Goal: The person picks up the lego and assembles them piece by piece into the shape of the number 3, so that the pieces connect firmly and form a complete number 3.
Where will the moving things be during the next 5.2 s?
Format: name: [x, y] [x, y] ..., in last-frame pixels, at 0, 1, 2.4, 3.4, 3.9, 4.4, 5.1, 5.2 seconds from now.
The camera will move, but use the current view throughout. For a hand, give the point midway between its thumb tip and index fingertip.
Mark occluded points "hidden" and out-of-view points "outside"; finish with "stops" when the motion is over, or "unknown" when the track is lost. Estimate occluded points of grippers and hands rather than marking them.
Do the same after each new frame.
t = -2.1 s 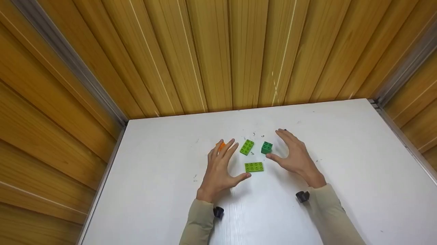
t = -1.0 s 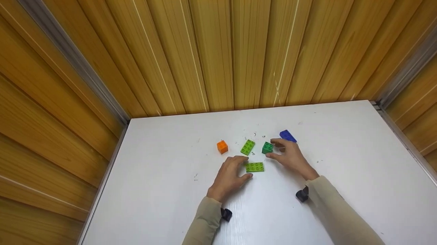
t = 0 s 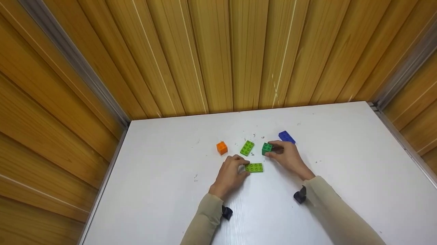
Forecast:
dark green square brick: [267, 148] [265, 151] [259, 161] [258, 165] stops
right hand: [271, 150] [269, 153] [263, 163] [263, 166] stops

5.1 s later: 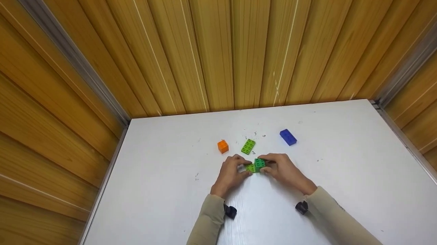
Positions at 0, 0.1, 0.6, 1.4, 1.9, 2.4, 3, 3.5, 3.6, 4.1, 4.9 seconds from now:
right hand: [263, 167] [263, 166] [266, 165] [279, 150] [286, 141] [291, 138] [292, 139] stops

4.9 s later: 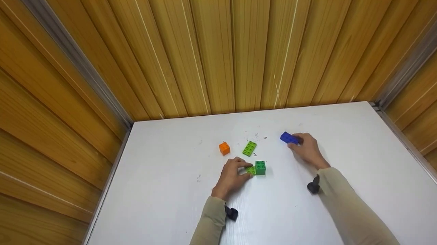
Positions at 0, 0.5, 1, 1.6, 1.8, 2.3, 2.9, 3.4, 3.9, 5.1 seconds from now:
blue rectangular brick: [290, 139] [288, 137] [286, 137] [282, 137] [282, 137] [278, 138] [275, 140] [271, 143] [268, 145] [262, 151]
right hand: [295, 142] [294, 141] [292, 139] [289, 140] [288, 140] [285, 141] [280, 143] [277, 146] [273, 148] [266, 154]

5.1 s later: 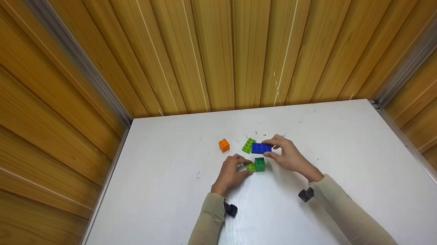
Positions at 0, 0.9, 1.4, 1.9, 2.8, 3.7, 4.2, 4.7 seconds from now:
blue rectangular brick: [262, 148] [259, 153] [257, 155] [257, 157] [255, 160] stops
right hand: [266, 151] [264, 155] [262, 157] [261, 160] stops

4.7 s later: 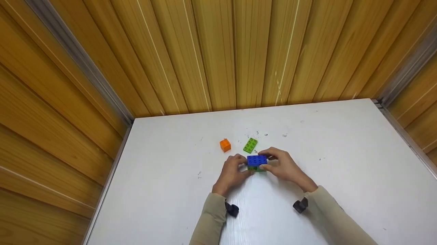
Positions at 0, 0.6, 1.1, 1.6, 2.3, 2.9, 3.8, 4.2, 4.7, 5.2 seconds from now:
left hand: [255, 170] [256, 170] [255, 170] [250, 164] [236, 147] [229, 144] [229, 146] [229, 146] [230, 145] [235, 144]

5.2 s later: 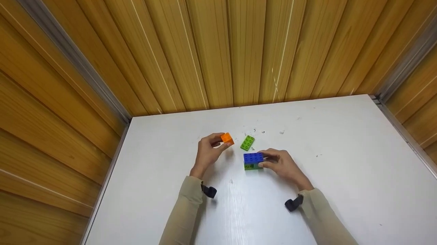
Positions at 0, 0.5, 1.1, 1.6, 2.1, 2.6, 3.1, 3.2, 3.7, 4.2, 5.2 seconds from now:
orange square brick: [227, 139] [232, 139] [238, 141] [244, 142] [249, 144] [251, 147] [254, 149] [255, 149] [256, 151] stops
left hand: [232, 142] [237, 142] [244, 143] [250, 145] [253, 147] [257, 149] [260, 151] [260, 151] [261, 153] stops

